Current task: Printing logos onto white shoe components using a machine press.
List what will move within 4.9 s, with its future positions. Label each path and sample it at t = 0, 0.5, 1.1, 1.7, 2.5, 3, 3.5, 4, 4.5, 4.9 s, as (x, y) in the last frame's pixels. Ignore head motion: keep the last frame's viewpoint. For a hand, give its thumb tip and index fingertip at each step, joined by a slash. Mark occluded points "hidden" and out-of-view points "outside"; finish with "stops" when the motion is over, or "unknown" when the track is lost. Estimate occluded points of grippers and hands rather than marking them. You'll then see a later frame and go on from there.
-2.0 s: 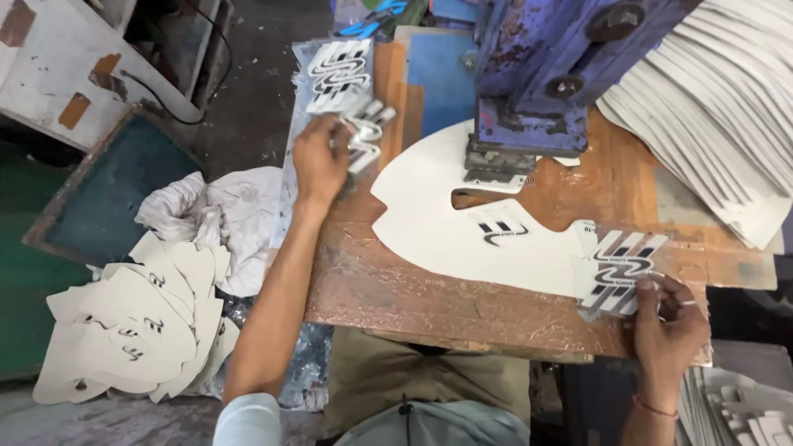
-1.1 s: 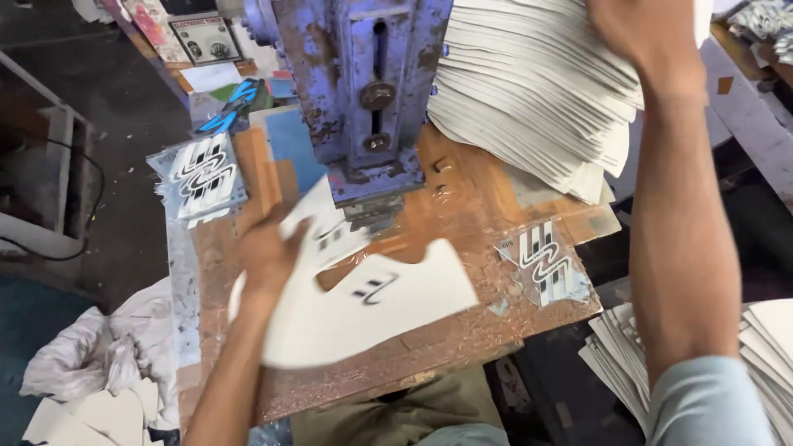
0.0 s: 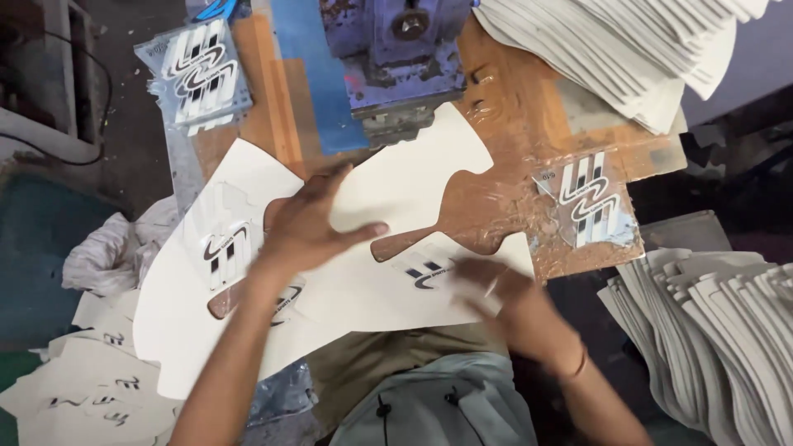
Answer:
white shoe upper with logo: (217, 310) (217, 310) (217, 310) (217, 310) (217, 310) (217, 310) (232, 286) (299, 288) (303, 279) (245, 295)
white shoe upper with logo: (378, 242) (374, 191) (358, 192) stops
clear logo transfer sheet: (587, 201) (587, 201) (586, 198) (372, 174) (384, 147) stops
clear logo transfer sheet: (227, 242) (227, 242) (227, 242) (227, 242) (227, 242) (227, 242) (229, 242) (284, 231) (481, 300) hidden
left hand: (385, 232)/(355, 172) (365, 159)/(327, 90) (368, 196)/(352, 160) (373, 199)/(365, 156) (382, 202)/(357, 154) (380, 202)/(356, 157) (251, 193)/(209, 167) (303, 206)/(274, 169) (309, 193)/(325, 176) (231, 305)/(154, 252)
right hand: (458, 298)/(460, 270) (423, 150)/(440, 105) (593, 210)/(615, 200) (427, 193)/(418, 164) (430, 141)/(428, 127) (427, 140)/(426, 125) (474, 181)/(474, 167) (333, 211)/(326, 169) (481, 319)/(472, 311) (372, 421)/(378, 397)

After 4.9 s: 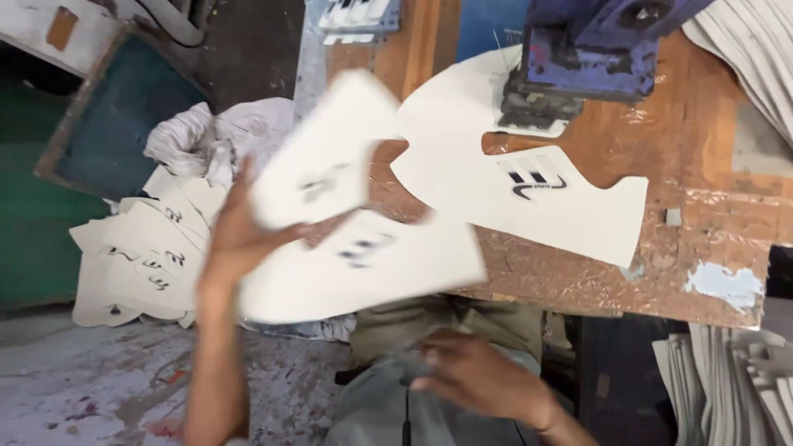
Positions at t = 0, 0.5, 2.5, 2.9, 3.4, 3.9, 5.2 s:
white shoe upper with logo: (328, 229) (140, 251) hidden hidden hidden hidden hidden
white shoe upper with logo: (477, 164) (477, 164) (318, 224) stops
white shoe upper with logo: hidden hidden hidden (554, 219) (526, 201) (510, 166) (502, 162)
clear logo transfer sheet: (359, 12) (359, 12) (359, 12) (359, 12) (359, 12) (359, 12) (524, 114)
clear logo transfer sheet: (530, 125) (530, 125) (329, 168) (329, 161) stops
left hand: (308, 234)/(251, 160) (237, 140)/(178, 102) (357, 183)/(323, 130) (447, 141)/(452, 116) (479, 184)/(452, 98) (472, 137)/(444, 62) (477, 181)/(463, 123)
right hand: (416, 387)/(426, 367) (555, 255)/(558, 241) outside (506, 301)/(499, 282) (546, 192)/(580, 142) (562, 126)/(592, 100) (546, 131)/(552, 109)

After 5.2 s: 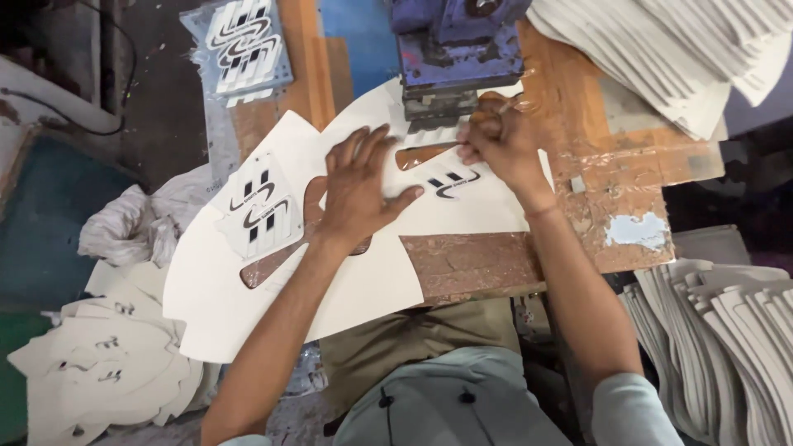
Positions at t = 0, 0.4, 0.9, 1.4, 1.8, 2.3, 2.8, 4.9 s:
white shoe upper with logo: (258, 273) (258, 273) (258, 273) (258, 273) (303, 253) (350, 261) (345, 249) hidden
white shoe upper with logo: (403, 173) (403, 173) (403, 173) (403, 173) (403, 173) (403, 173) (403, 173) (269, 276)
clear logo transfer sheet: (440, 124) (434, 129) (442, 127) (260, 201) stops
clear logo transfer sheet: (260, 208) (260, 208) (260, 208) (260, 208) (278, 198) (339, 199) (243, 400) (621, 197)
left hand: (420, 192)/(396, 142) (422, 184)/(398, 133) (424, 182)/(403, 132) (404, 171)/(387, 118) (260, 191)/(238, 169) (327, 185)/(308, 167) (288, 366)/(287, 362) (245, 228)/(203, 211)
right hand: (471, 136)/(472, 117) (464, 130)/(470, 114) (470, 128)/(473, 110) (485, 135)/(484, 115) (523, 215)/(525, 203) (377, 177)/(360, 155) (378, 183)/(357, 150) unknown

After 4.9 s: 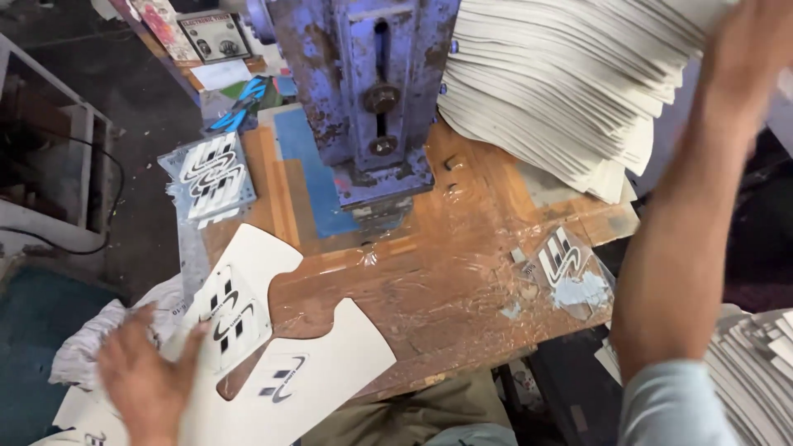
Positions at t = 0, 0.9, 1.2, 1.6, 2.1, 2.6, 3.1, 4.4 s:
white shoe upper with logo: (235, 378) (218, 372) (218, 372) (218, 372) (218, 372) (218, 372) (218, 372) (230, 347)
white shoe upper with logo: hidden (374, 269) (358, 261) (343, 272) stops
clear logo transfer sheet: (232, 318) (232, 318) (232, 318) (232, 318) (232, 318) (232, 318) (232, 318) (219, 293)
clear logo transfer sheet: (564, 263) (564, 263) (564, 263) (548, 263) (353, 289) (359, 248) (370, 224) (319, 261)
left hand: (211, 329)/(168, 318) (366, 257)/(327, 194) (354, 236)/(329, 191) (359, 266)/(345, 231) (368, 279)/(356, 233) (362, 275)/(358, 233) (364, 259)/(349, 221) (208, 281)/(159, 249)

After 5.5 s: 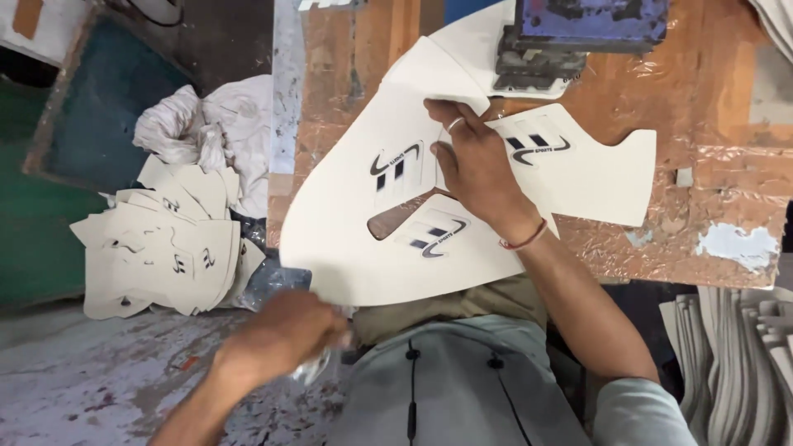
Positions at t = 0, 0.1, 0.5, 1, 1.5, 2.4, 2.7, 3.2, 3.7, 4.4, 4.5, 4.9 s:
white shoe upper with logo: (394, 217) (400, 221) (405, 226) (173, 188) (150, 273) stops
white shoe upper with logo: (527, 146) (527, 146) (527, 146) (527, 146) (460, 143) (320, 174) (300, 212) stops
white shoe upper with logo: hidden hidden hidden hidden hidden hidden outside (514, 197) (509, 111) (493, 115) stops
clear logo transfer sheet: (310, 362) (308, 375) (595, 213) (655, 196) (708, 180) outside outside outside outside outside (704, 240) (510, 132)
clear logo transfer sheet: (530, 87) (530, 87) (530, 87) (530, 87) (423, 104) (344, 116) (306, 147) stops
left hand: (346, 334)/(334, 334) (348, 342)/(335, 343) (412, 232)/(385, 148) (174, 167)/(102, 140) (499, 23)/(476, 20) (373, 145)/(342, 88) (412, 106)/(399, 49) (499, 201)/(460, 106) (482, 93)/(446, 13) (493, 149)/(492, 85) (492, 146)/(490, 81) (481, 151)/(483, 83)
right hand: (438, 148)/(430, 108) (442, 154)/(436, 112) (636, 231)/(634, 238) unknown

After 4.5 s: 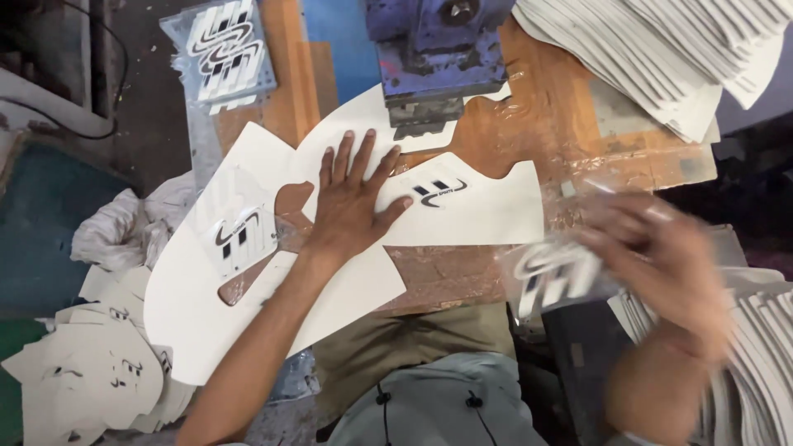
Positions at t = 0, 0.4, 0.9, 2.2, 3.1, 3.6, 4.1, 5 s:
white shoe upper with logo: (238, 285) (238, 285) (238, 285) (238, 285) (319, 284) (320, 267) (110, 360) (98, 352)
clear logo transfer sheet: (558, 273) (417, 192) (421, 138) (430, 133) (437, 137) stops
clear logo transfer sheet: (235, 225) (235, 225) (235, 225) (235, 225) (316, 225) (522, 330) hidden hidden
left hand: (410, 202)/(396, 148) (402, 206)/(391, 150) (414, 201)/(381, 146) (422, 197)/(392, 136) (297, 198)/(272, 165) (317, 189)/(324, 171) (91, 356)/(42, 346) (273, 31)/outside
right hand: (584, 234)/(584, 203) (439, 173)/(431, 157) (471, 129)/(468, 108) (461, 134)/(466, 112) (318, 206)/(311, 180) (531, 325)/(524, 317) (412, 354)/(398, 322) (500, 231)/(506, 224)

